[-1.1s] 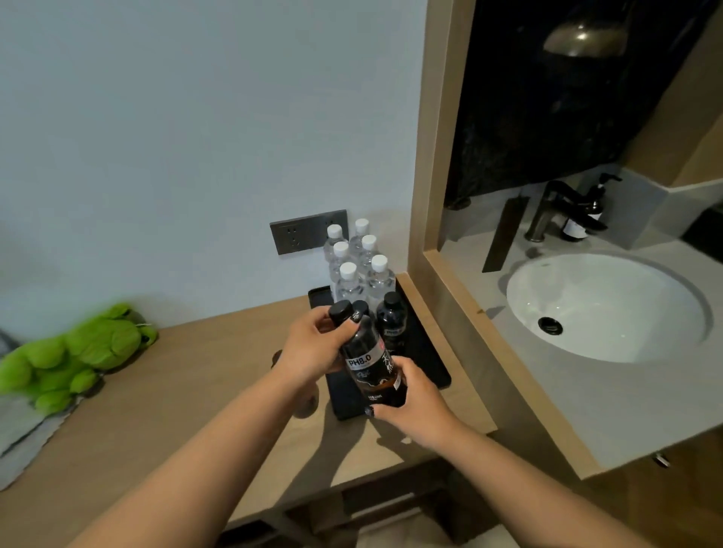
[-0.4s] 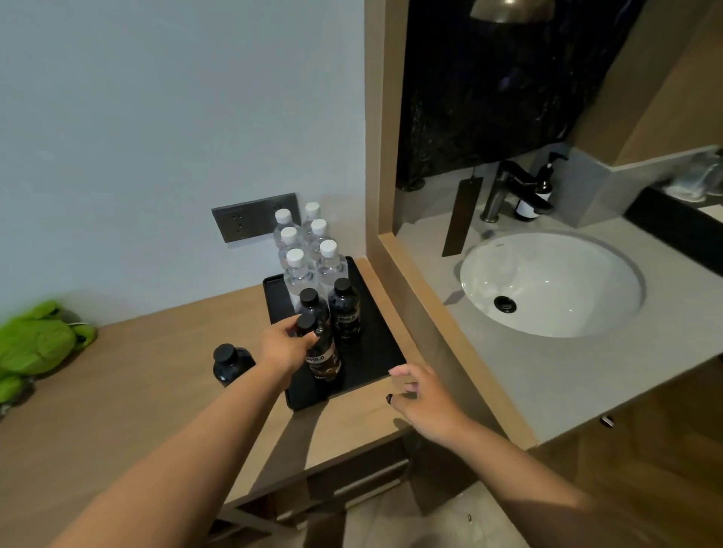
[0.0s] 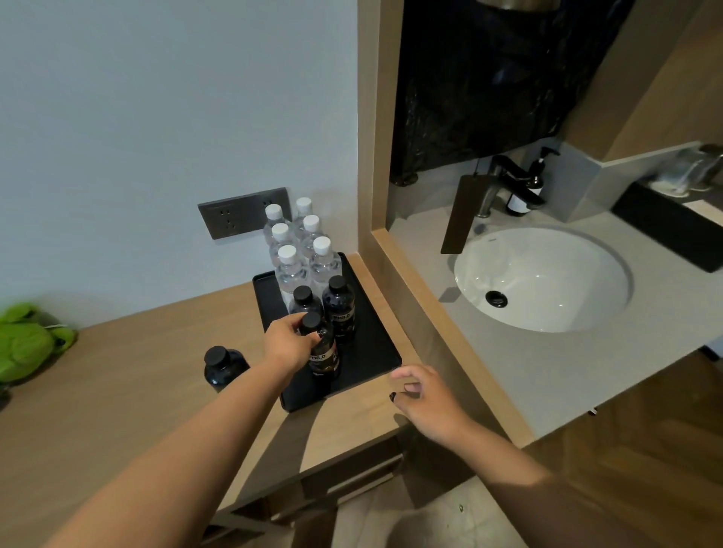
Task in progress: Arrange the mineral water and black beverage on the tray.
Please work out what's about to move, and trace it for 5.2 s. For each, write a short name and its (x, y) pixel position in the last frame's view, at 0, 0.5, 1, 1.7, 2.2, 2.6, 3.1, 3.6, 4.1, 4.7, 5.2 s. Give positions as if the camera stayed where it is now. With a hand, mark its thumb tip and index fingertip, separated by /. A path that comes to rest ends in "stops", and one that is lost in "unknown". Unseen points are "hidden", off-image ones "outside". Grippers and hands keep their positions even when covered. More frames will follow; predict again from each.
black beverage bottle: (227, 373) (227, 373) (227, 373) (201, 388) (199, 380) (309, 373) (389, 381) (369, 325) (347, 323) (345, 327) (352, 329)
left hand: (317, 334)/(315, 314) (316, 337)/(313, 312) (226, 316)/(222, 290) (153, 391)/(153, 367) (232, 427)/(248, 360) (344, 406)/(327, 351) (416, 399)/(370, 359) (320, 335)/(304, 302) (324, 328)/(318, 309) (319, 329)/(307, 321) (321, 326)/(309, 322)
right hand: (394, 392)/(386, 371) (379, 392)/(369, 374) (324, 374)/(308, 364) (203, 357)/(224, 343) (220, 345)/(209, 330) (316, 298)/(335, 251) (378, 315)/(377, 316) (366, 300)/(362, 286) (349, 322)/(342, 300) (347, 327)/(342, 304) (354, 325)/(348, 305)

